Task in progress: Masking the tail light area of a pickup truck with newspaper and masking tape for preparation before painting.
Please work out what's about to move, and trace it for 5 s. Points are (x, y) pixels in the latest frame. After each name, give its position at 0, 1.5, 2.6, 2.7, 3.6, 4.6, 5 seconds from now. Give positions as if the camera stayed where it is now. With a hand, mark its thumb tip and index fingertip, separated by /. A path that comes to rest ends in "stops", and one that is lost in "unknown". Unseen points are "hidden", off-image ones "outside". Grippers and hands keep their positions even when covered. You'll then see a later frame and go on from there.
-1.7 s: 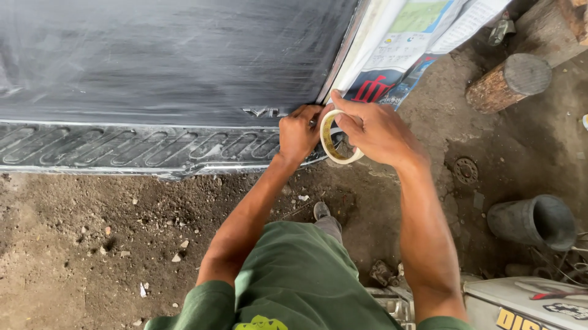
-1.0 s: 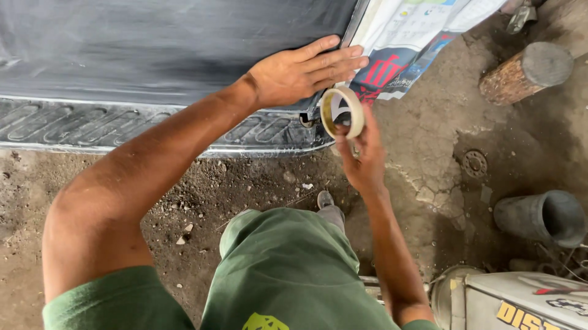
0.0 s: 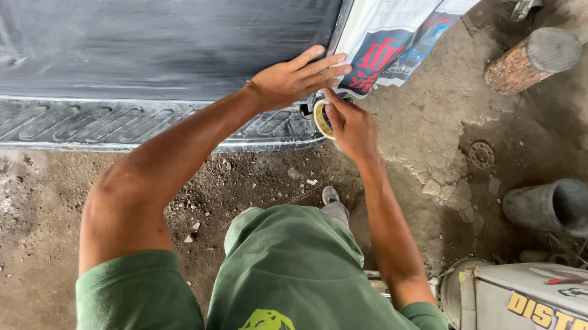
roll of masking tape: (325, 119) hidden (412, 202) (414, 203) (417, 194) (424, 151) (467, 138)
large newspaper sheet with red characters: (390, 32) (390, 32) outside outside (434, 6) stops
left hand: (308, 92)/(338, 78) (306, 108)/(337, 91) outside outside (344, 135)/(339, 122) (425, 156)/(420, 153) (428, 153)/(426, 150)
right hand: (327, 111)/(326, 94) (317, 112)/(320, 109) (406, 183)/(403, 181) (407, 184)/(405, 182) (410, 181)/(406, 177) (420, 156)/(421, 162) (459, 137)/(451, 127)

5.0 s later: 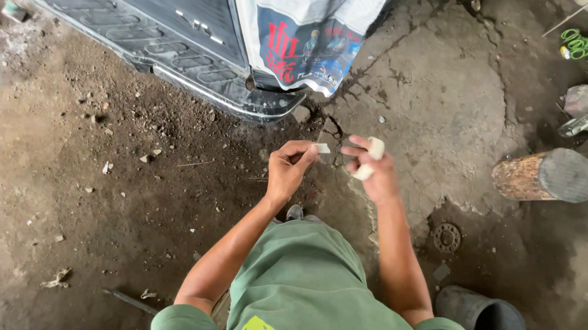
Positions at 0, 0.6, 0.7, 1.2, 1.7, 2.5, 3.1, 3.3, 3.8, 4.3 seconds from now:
roll of masking tape: (369, 159) (389, 78) (390, 72) (387, 86) (330, 105) (328, 101) (326, 99) (327, 99) (334, 105) (335, 110)
large newspaper sheet with red characters: (311, 23) (329, 26) (328, 25) (332, 13) (332, 13) (312, 6) outside (318, 1) (322, 13) (321, 19)
small piece of masking tape: (322, 148) (376, 59) (372, 60) (367, 75) (308, 99) hidden hidden hidden hidden hidden
left hand: (313, 150)/(317, 148) (286, 76)/(281, 58) (292, 72)/(284, 50) (303, 66)/(291, 37) (292, 64)/(293, 41) (306, 64)/(277, 43) (310, 64)/(287, 38) (316, 69)/(290, 42) (314, 73)/(291, 48) (314, 75)/(292, 50)
right hand: (359, 153)/(360, 142) (347, 83)/(394, 56) (349, 72)/(398, 42) (346, 92)/(390, 58) (291, 115)/(324, 81) (324, 77)/(324, 80) (322, 74)/(321, 79) (319, 74)/(320, 77) (322, 88)/(323, 93) (327, 89)/(332, 82)

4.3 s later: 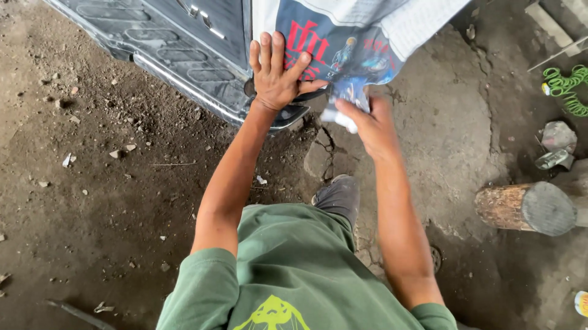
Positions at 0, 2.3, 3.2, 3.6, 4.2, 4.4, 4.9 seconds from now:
roll of masking tape: (347, 122) (494, 258) (323, 183) (291, 201) (350, 122) (349, 115) (352, 116)
large newspaper sheet with red characters: (345, 20) outside outside outside outside outside (336, 6)
torn newspaper strip: (346, 101) (457, 226) (187, 68) (158, 21) (145, 31) stops
small piece of masking tape: hidden hidden hidden (279, 188) (324, 111) (320, 108) (318, 109)
left hand: (325, 82)/(308, 51) (448, 201)/(489, 169) (149, 62)/(152, 60) (142, 8)/outside (166, 61)/(153, 45) (272, 112)/(275, 101) (307, 108)/(314, 107)
right hand: (342, 98)/(345, 92) (552, 268)/(542, 241) (305, 177)/(307, 172) (280, 188)/(287, 184) (322, 116)/(342, 103) (321, 111)/(340, 95) (322, 113)/(340, 96)

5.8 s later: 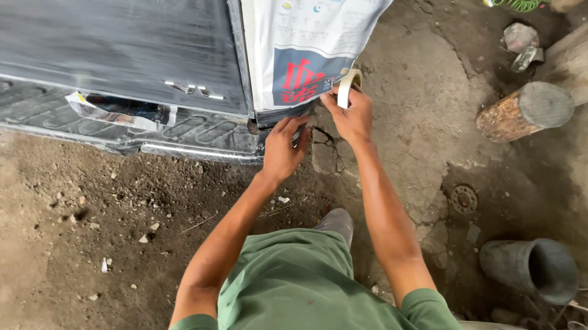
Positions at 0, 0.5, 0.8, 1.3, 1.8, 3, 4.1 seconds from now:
roll of masking tape: (349, 88) (360, 66) (372, 58) (383, 154) (425, 198) (441, 187) (419, 46)
large newspaper sheet with red characters: (312, 32) (303, 13) (309, 9) (316, 15) (316, 15) (316, 15) (325, 56)
left hand: (305, 130)/(306, 117) (308, 126)/(314, 101) (312, 126)/(316, 97) (379, 186)/(380, 143) (411, 221)/(414, 202) (416, 182)/(424, 177) (361, 42)/outside
right hand: (322, 95)/(327, 92) (320, 87)/(336, 78) (339, 73)/(348, 70) (359, 169)/(372, 152) (395, 213)/(406, 195) (421, 187)/(427, 207) (367, 42)/outside

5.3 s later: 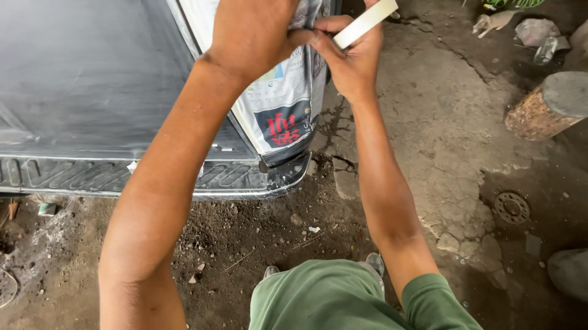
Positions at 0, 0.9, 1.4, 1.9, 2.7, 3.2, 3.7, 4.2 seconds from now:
roll of masking tape: (365, 24) (347, 27) (362, 11) (362, 59) (376, 126) (371, 134) (362, 144) (353, 137)
large newspaper sheet with red characters: (280, 82) (279, 73) (283, 72) (293, 72) (278, 67) stops
right hand: (313, 36)/outside (335, 2)/outside outside (326, 86)/(326, 59) (351, 156)/(358, 149) (350, 163)/(360, 157) (356, 152)/(357, 160) (328, 154)/(328, 132)

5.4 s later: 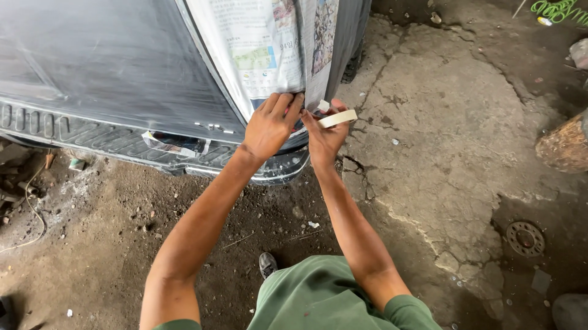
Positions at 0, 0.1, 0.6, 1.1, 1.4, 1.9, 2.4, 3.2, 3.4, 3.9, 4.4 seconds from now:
roll of masking tape: (337, 119) (337, 118) (334, 118) (337, 115) (335, 111) (341, 99) (341, 102) (335, 172) stops
small piece of masking tape: (323, 106) (322, 106) (319, 105) (306, 103) (300, 103) (299, 103) (297, 100) hidden hidden hidden hidden
left hand: (296, 115)/(299, 94) (290, 113)/(297, 95) (295, 115)/(295, 103) (286, 121)/(295, 98) (289, 111)/(285, 90) (289, 113)/(284, 99) (292, 107)/(283, 101) (320, 191)/(321, 177) (316, 195)/(315, 186) (323, 195)/(319, 176) (316, 191)/(320, 175)
right hand: (304, 111)/(323, 99) (305, 113)/(329, 99) (304, 113)/(328, 99) (308, 109)/(326, 94) (301, 107)/(321, 89) (299, 103)/(326, 82) (305, 99)/(331, 81) (316, 198)/(322, 187) (314, 203)/(321, 193) (321, 204)/(329, 194) (320, 202)/(329, 191)

